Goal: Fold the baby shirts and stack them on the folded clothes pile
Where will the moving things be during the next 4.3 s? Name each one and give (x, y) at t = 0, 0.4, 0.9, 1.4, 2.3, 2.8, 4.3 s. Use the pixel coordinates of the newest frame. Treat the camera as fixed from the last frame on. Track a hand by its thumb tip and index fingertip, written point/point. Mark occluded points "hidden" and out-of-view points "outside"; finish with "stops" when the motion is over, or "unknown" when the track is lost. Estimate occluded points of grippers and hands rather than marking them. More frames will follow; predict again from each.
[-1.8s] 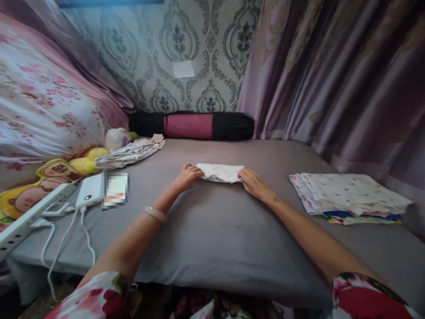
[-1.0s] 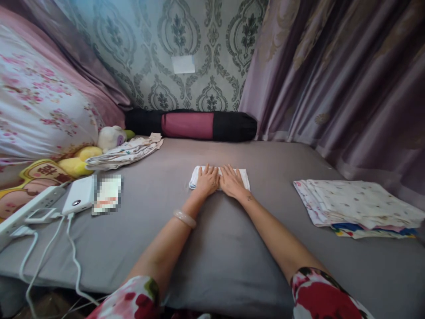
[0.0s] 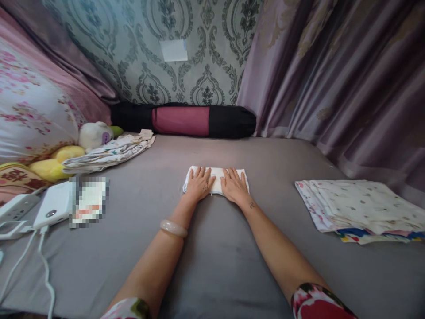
left hand: (214, 178)/(210, 170) (214, 177)/(210, 169) (207, 175)/(202, 169) (211, 174)/(209, 167) (194, 169)/(197, 163) (185, 169)/(188, 163) (182, 169)/(185, 162)
right hand: (223, 178)/(225, 170) (224, 177)/(226, 169) (231, 176)/(238, 170) (226, 174)/(229, 165) (214, 174)/(217, 165) (209, 176)/(211, 168) (186, 180)/(190, 168)

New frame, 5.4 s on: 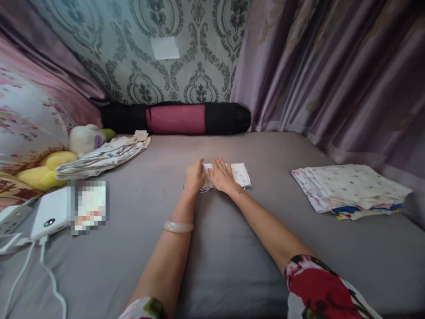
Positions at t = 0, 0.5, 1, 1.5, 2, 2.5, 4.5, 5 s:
folded white baby shirt: (219, 175) (219, 175) (219, 175) (219, 175) (219, 175) (218, 176) (372, 174) (391, 184)
left hand: (202, 167)/(205, 160) (213, 173)/(213, 168) (215, 170)/(212, 164) (214, 173)/(212, 166) (204, 169)/(200, 164) (202, 170)/(196, 163) (320, 165)/(311, 171) (334, 178)/(328, 183)
right hand: (210, 169)/(211, 161) (217, 172)/(220, 164) (224, 169)/(227, 161) (223, 171)/(227, 164) (228, 169)/(233, 163) (230, 169)/(234, 163) (395, 160)/(397, 157) (412, 169)/(411, 166)

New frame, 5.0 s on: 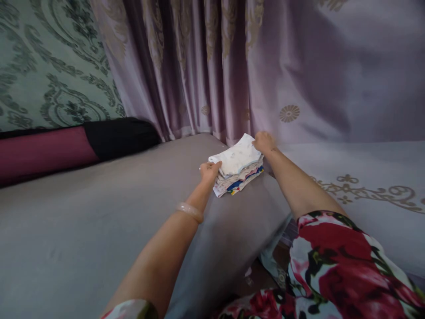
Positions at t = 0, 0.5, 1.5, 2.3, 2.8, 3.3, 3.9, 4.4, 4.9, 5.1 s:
left hand: (221, 162)/(219, 168) (220, 164)/(216, 162) (226, 173)/(222, 164) (113, 203)/(110, 196) (72, 219)/(71, 212) (71, 217)/(68, 212) (41, 226)/(52, 218) outside outside outside
right hand: (254, 141)/(255, 139) (254, 145)/(252, 144) (238, 147)/(237, 150) (223, 156)/(227, 153) (215, 159)/(218, 157) (168, 178)/(170, 167) (85, 229)/(91, 214) stops

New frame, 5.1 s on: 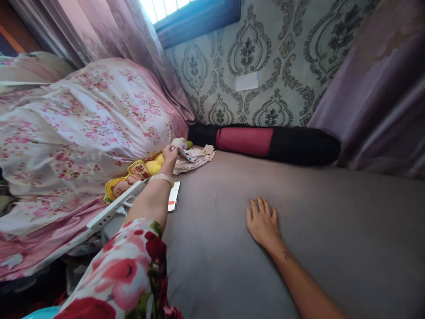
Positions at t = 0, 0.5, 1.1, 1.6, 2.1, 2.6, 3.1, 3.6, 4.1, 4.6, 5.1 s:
lion-print baby shirt: (191, 154) (205, 148) (253, 170) (258, 181) (295, 205) (289, 211) (279, 209) (277, 203) (277, 202) (283, 205) (295, 248)
left hand: (176, 148)/(177, 148) (203, 135)/(202, 137) (255, 141)/(250, 147) (259, 146)/(254, 149) (273, 193)/(275, 186) (293, 195)/(285, 197) (289, 193)/(281, 196) (273, 178)/(272, 181) (258, 214)/(253, 209) (254, 189)/(248, 190) (247, 180)/(240, 172)
right hand: (250, 211)/(252, 201) (250, 211)/(252, 201) (268, 198)/(268, 189) (287, 194)/(285, 204) unknown

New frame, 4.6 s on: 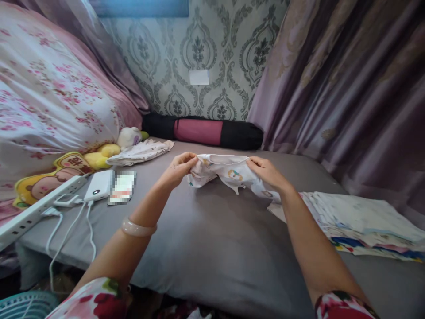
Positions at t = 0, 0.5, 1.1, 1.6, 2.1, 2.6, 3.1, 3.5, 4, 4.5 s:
lion-print baby shirt: (224, 172) (226, 191) (230, 132) (226, 154) (229, 152) (231, 146) (225, 158) (219, 203) (221, 205) (221, 197)
left hand: (201, 159)/(199, 162) (191, 146)/(188, 143) (205, 122)/(198, 126) (205, 116)/(201, 117) (203, 115)/(201, 116) (204, 109)/(202, 114) (188, 115)/(187, 121) (190, 139)/(189, 144) (201, 161)/(201, 162) (199, 162)/(199, 162)
right hand: (246, 162)/(245, 168) (275, 162)/(269, 159) (268, 122)/(266, 126) (261, 119)/(261, 124) (264, 118)/(264, 123) (264, 116)/(263, 120) (268, 129)/(267, 135) (257, 147)/(257, 152) (244, 169)/(243, 170) (238, 166)/(239, 168)

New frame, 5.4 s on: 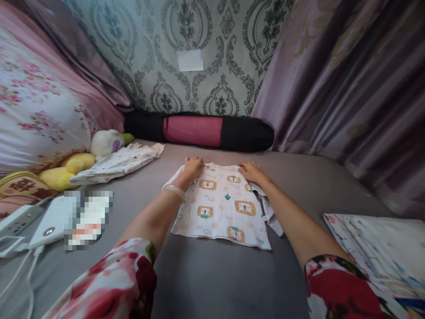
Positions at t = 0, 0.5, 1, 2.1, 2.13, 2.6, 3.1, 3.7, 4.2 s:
left hand: (203, 165)/(203, 165) (209, 164)/(207, 165) (241, 176)/(244, 174) (252, 183)/(252, 175) (252, 183)/(252, 176) (252, 184)/(252, 176) (254, 186)/(251, 176) (244, 195)/(243, 188) (252, 227)/(250, 227)
right hand: (240, 169)/(239, 167) (235, 168)/(236, 167) (255, 166)/(255, 176) (287, 185)/(290, 184) (289, 185)/(292, 184) (300, 185)/(304, 184) (301, 185)/(305, 185) (244, 179)/(239, 175) (260, 192)/(256, 189)

